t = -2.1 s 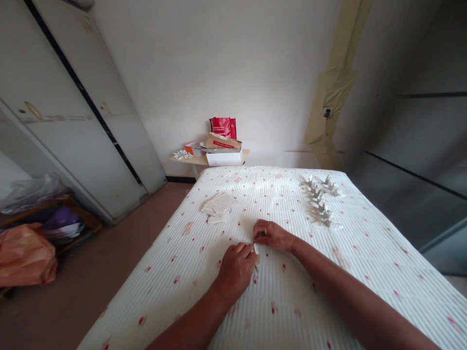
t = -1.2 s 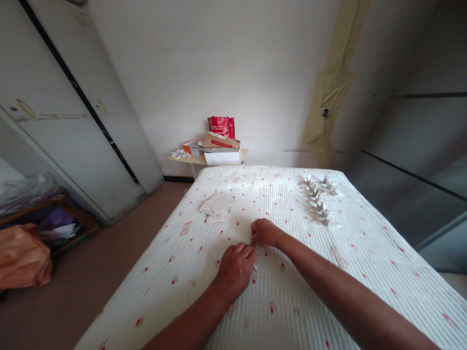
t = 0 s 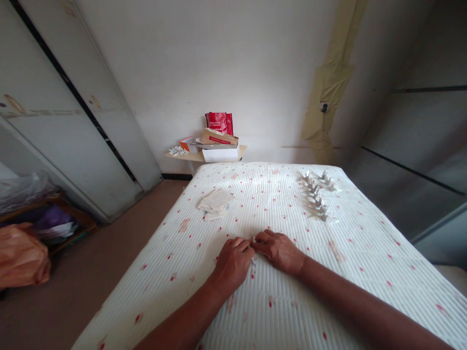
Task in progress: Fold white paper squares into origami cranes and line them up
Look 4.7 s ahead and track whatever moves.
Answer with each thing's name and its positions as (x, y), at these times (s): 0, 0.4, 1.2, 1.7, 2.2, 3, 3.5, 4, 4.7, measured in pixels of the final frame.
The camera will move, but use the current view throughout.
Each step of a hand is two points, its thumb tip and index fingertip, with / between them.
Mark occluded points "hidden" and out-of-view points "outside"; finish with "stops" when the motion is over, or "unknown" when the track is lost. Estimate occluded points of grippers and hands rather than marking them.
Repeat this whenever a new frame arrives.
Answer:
left hand: (251, 256)/(252, 260) (251, 255)/(253, 258) (248, 252)/(255, 255) (245, 250)/(250, 254) (247, 247)/(247, 250) (247, 244)/(247, 247) (247, 245)/(246, 245) (251, 256)/(256, 256) (245, 258)/(256, 251)
right hand: (257, 252)/(252, 251) (259, 249)/(251, 247) (258, 251)/(255, 256) (256, 245)/(258, 255) (256, 244)/(257, 248) (257, 241)/(258, 244) (257, 243)/(260, 243) (257, 242)/(260, 244) (261, 232)/(263, 237)

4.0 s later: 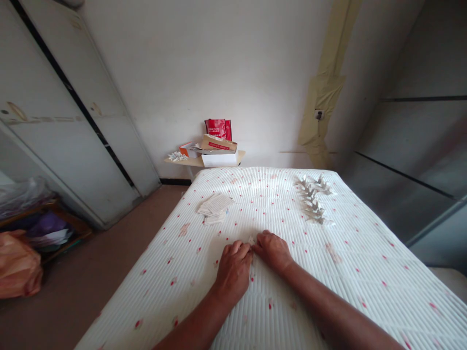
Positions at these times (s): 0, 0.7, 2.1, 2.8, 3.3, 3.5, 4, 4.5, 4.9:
left hand: (250, 259)/(255, 259) (245, 260)/(255, 254) (243, 260)/(255, 255) (240, 259)/(253, 248) (239, 257)/(252, 252) (242, 253)/(249, 247) (244, 243)/(247, 237) (249, 237)/(245, 236) (247, 231)/(247, 232)
right hand: (256, 244)/(259, 247) (260, 235)/(262, 239) (250, 238)/(255, 230) (265, 245)/(257, 242) (260, 252)/(253, 253) stops

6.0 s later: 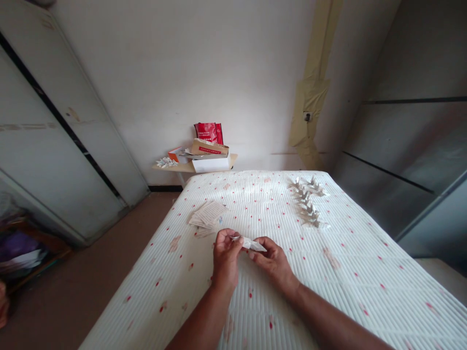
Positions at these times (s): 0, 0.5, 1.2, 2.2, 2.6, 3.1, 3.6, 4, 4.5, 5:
partly folded white paper crane: (250, 244) (254, 250) (251, 260) (255, 264) (256, 264) (258, 262) (255, 259) stops
left hand: (242, 238)/(234, 234) (245, 248)/(251, 247) (246, 273)/(254, 275) (252, 271)/(254, 275) (256, 271)/(252, 278) (254, 266)/(255, 275) (250, 267)/(253, 271) (249, 265)/(251, 270) (251, 263)/(251, 263) (249, 263)/(250, 264)
right hand: (251, 254)/(254, 249) (258, 252)/(255, 253) (255, 272)/(257, 275) (265, 268)/(258, 272) (263, 273)/(267, 280) (262, 268)/(260, 272) (262, 258)/(262, 266) (261, 257)/(260, 262) stops

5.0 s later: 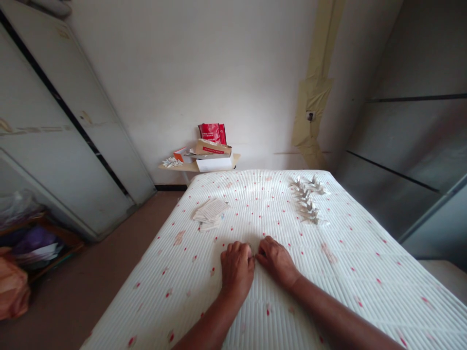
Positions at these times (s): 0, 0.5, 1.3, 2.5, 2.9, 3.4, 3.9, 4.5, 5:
left hand: (249, 257)/(250, 258) (251, 258)/(255, 261) (249, 259)/(252, 263) (242, 266)/(257, 254) (245, 266)/(255, 255) (253, 267)/(257, 250) (255, 262)/(257, 248) (244, 259)/(254, 241) (246, 266)/(256, 252)
right hand: (260, 252)/(260, 255) (259, 252)/(260, 258) (261, 264)/(256, 265) (260, 262)/(255, 266) (260, 263)/(255, 265) (260, 264)/(255, 265) (260, 264)/(254, 264) (260, 263)/(255, 265) (261, 267)/(255, 265)

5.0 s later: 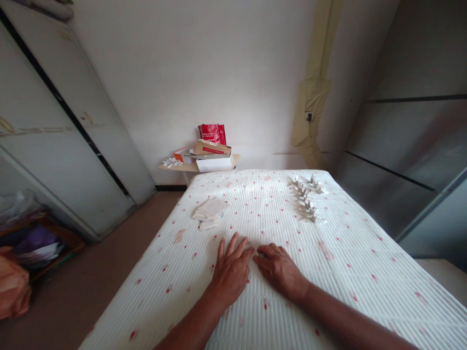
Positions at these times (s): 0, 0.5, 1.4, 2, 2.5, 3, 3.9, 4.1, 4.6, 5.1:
left hand: (244, 264)/(255, 250) (249, 254)/(254, 252) (243, 257)/(250, 246) (245, 257)/(248, 251) (249, 258)/(252, 259) (249, 259)/(252, 257) (247, 256)/(252, 259) stops
right hand: (259, 264)/(254, 262) (264, 251)/(262, 255) (263, 251)/(261, 251) (273, 255)/(261, 250) (268, 258)/(258, 264) (258, 255)/(253, 252) (261, 252)/(259, 255) (260, 259)/(259, 257) (257, 258)/(263, 259) (260, 260)/(266, 259)

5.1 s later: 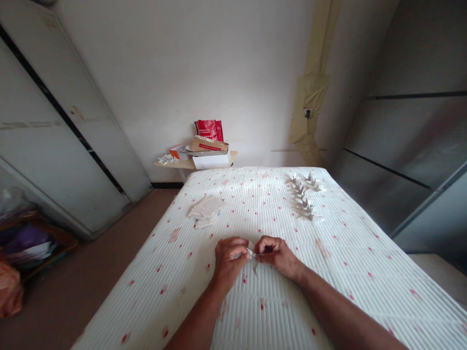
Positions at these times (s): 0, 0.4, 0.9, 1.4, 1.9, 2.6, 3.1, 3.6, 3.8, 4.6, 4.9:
right hand: (257, 259)/(263, 257) (259, 258)/(261, 259) (259, 259)/(256, 260) (258, 258)/(258, 260) (259, 257)/(259, 260) (258, 258)/(257, 261) (257, 256)/(257, 260) (257, 258)/(255, 251) (258, 253)/(257, 249) (259, 250)/(256, 254) (262, 252)/(259, 257)

